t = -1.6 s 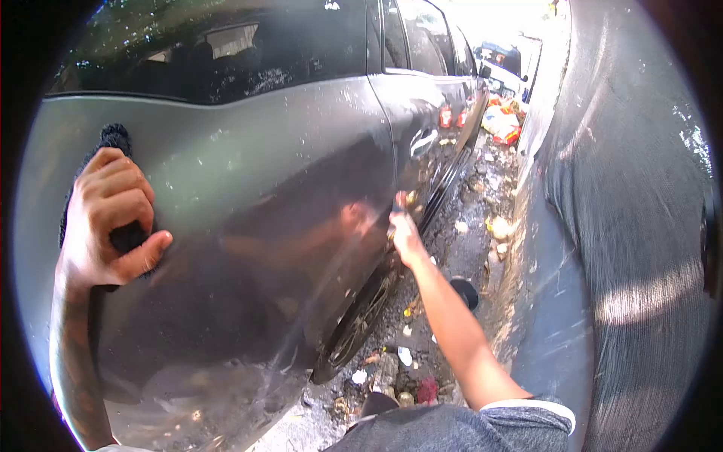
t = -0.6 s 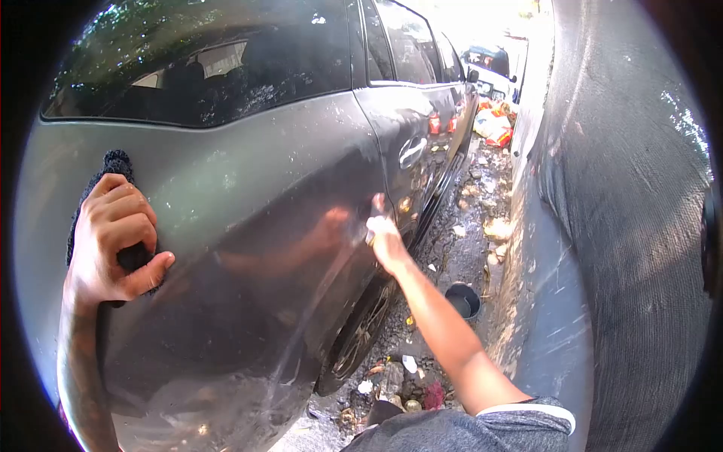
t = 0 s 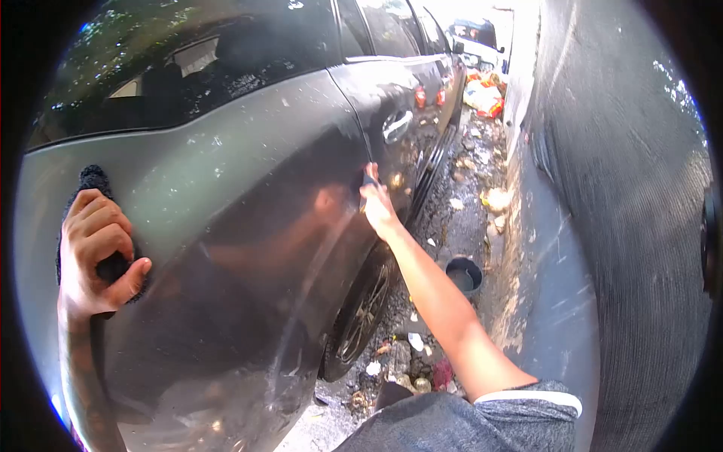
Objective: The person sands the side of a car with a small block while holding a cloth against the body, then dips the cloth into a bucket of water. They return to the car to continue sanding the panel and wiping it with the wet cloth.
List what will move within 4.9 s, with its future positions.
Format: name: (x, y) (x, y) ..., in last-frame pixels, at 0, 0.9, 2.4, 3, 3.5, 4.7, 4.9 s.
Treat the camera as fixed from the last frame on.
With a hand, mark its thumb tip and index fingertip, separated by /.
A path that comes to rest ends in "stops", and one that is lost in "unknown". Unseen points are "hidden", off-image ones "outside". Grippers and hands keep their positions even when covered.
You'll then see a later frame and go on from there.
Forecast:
small dark sanding block: (367, 184) (364, 199) (360, 179) (357, 175) (358, 158) (360, 179) (350, 204)
right hand: (359, 191)/(365, 168) (355, 207)/(360, 176) (352, 194)/(356, 161) (351, 185)/(355, 148) (349, 174)/(351, 141) (351, 188)/(359, 162) (345, 206)/(356, 175)

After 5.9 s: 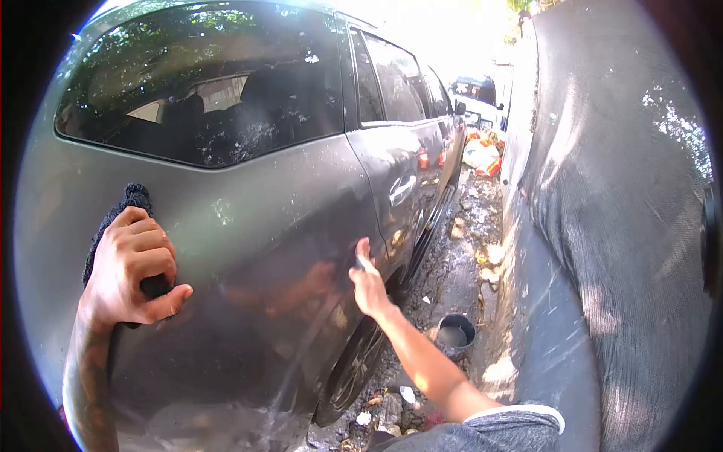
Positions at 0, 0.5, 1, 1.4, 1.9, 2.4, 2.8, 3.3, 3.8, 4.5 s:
small dark sanding block: (360, 260) (371, 231) (365, 252) (372, 242) (369, 244) (366, 251) (372, 249) (377, 244) stops
right hand: (352, 267)/(362, 237) (365, 240)/(370, 206) (360, 260)/(367, 227) (364, 248)/(375, 220) (360, 250)/(370, 227) (356, 254)/(367, 233) (365, 253)/(362, 247) (367, 249)/(372, 235) (373, 243)/(375, 232) (372, 246)/(377, 238)

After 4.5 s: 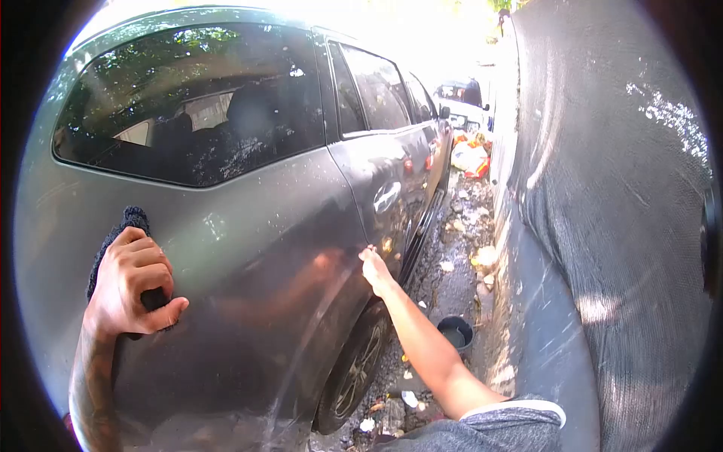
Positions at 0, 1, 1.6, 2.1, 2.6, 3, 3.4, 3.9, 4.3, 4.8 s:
dark blue cloth: (136, 271) (138, 270) (140, 267) (273, 191) (168, 210) (146, 241) (158, 246) stops
small dark sanding block: (369, 252) (364, 251) (356, 250) (339, 287) (358, 250) (353, 250) (350, 237) (339, 233) (342, 210) (337, 222)
left hand: (176, 300)/(154, 295) (174, 300)/(153, 291) (187, 296)/(159, 284) (312, 209)/(306, 202) (203, 226)/(190, 225) (181, 259)/(166, 257) (193, 270)/(175, 267) (195, 272)/(178, 268) (197, 277)/(180, 271) (200, 276)/(181, 271)
right hand: (359, 254)/(364, 246) (363, 252)/(360, 221) (348, 251)/(360, 223) (327, 295)/(346, 264) (351, 254)/(362, 234) (345, 255)/(356, 227) (346, 246)/(349, 212) (333, 241)/(342, 207) (338, 215)/(348, 184) (333, 231)/(341, 197)

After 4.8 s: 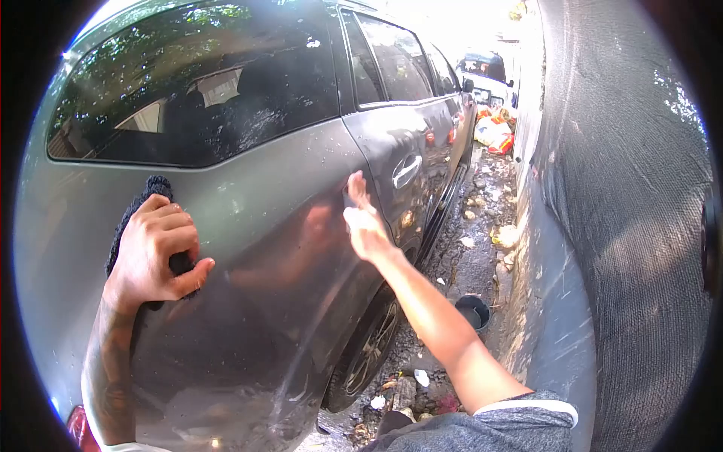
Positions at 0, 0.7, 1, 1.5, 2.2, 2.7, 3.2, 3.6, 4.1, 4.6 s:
dark blue cloth: (159, 237) (163, 242) (164, 244) (160, 254) (163, 258) (164, 257) (165, 256) (165, 254) (161, 255) (166, 245)
small dark sanding block: (351, 198) (354, 184) (349, 179) (340, 191) (340, 195) (348, 184) (322, 233) (342, 199) (314, 241) (318, 219)
right hand: (347, 207)/(356, 171) (341, 191)/(356, 161) (340, 188)/(349, 156) (328, 205)/(336, 172) (331, 197)/(338, 168) (334, 182)/(341, 163) (309, 230)/(324, 189) (328, 188)/(339, 170) (304, 242)/(319, 200) (307, 228)/(326, 187)

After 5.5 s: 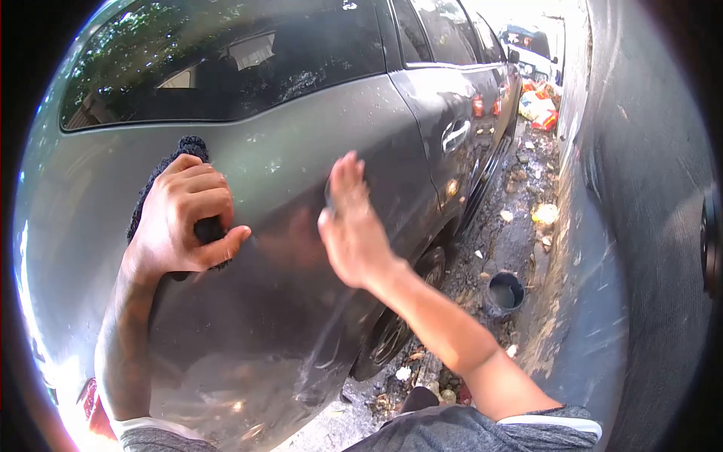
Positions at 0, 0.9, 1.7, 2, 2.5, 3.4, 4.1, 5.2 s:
dark blue cloth: (188, 205) (188, 206) (182, 220) (181, 217) (183, 213) (187, 212) (189, 194) (473, 255)
small dark sanding block: (334, 192) (349, 183) (380, 159) (388, 163) (406, 142) (371, 190) (461, 245) (524, 323)
left hand: (232, 226)/(207, 221) (233, 228)/(205, 223) (233, 229)/(209, 227) (233, 230)/(208, 227) (235, 232)/(211, 227) (229, 234)/(205, 228) (203, 193)/(182, 127) (475, 227)/(472, 237)
right hand: (327, 212)/(342, 160) (343, 193)/(360, 147) (369, 151)/(385, 128) (381, 154)/(391, 132) (396, 143)/(405, 119) (371, 177)/(389, 140) (473, 239)/(469, 241) (531, 304)/(523, 311)

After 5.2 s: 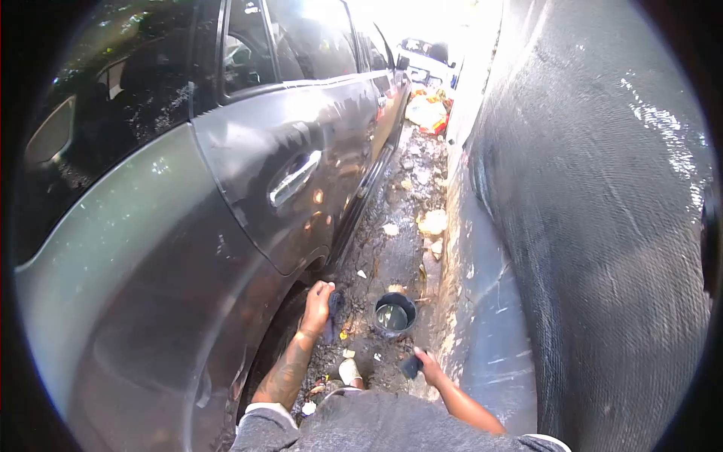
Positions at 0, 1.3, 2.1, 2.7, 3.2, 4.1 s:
dark blue cloth: (333, 312) hidden (351, 259) (66, 290) stops
small dark sanding block: (412, 365) (388, 337) (393, 244) (247, 222) (159, 339) (223, 259)
left hand: (332, 281)/(331, 290) (328, 412)/(325, 410) (357, 243)/(345, 231) (38, 273)/(54, 251) (74, 306)/(57, 258) (80, 297)/(62, 267)
right hand: (416, 346)/(409, 351) (385, 335)/(387, 336) (393, 256)/(379, 246) (236, 231)/(250, 199) (147, 328)/(164, 271) (200, 262)/(231, 231)

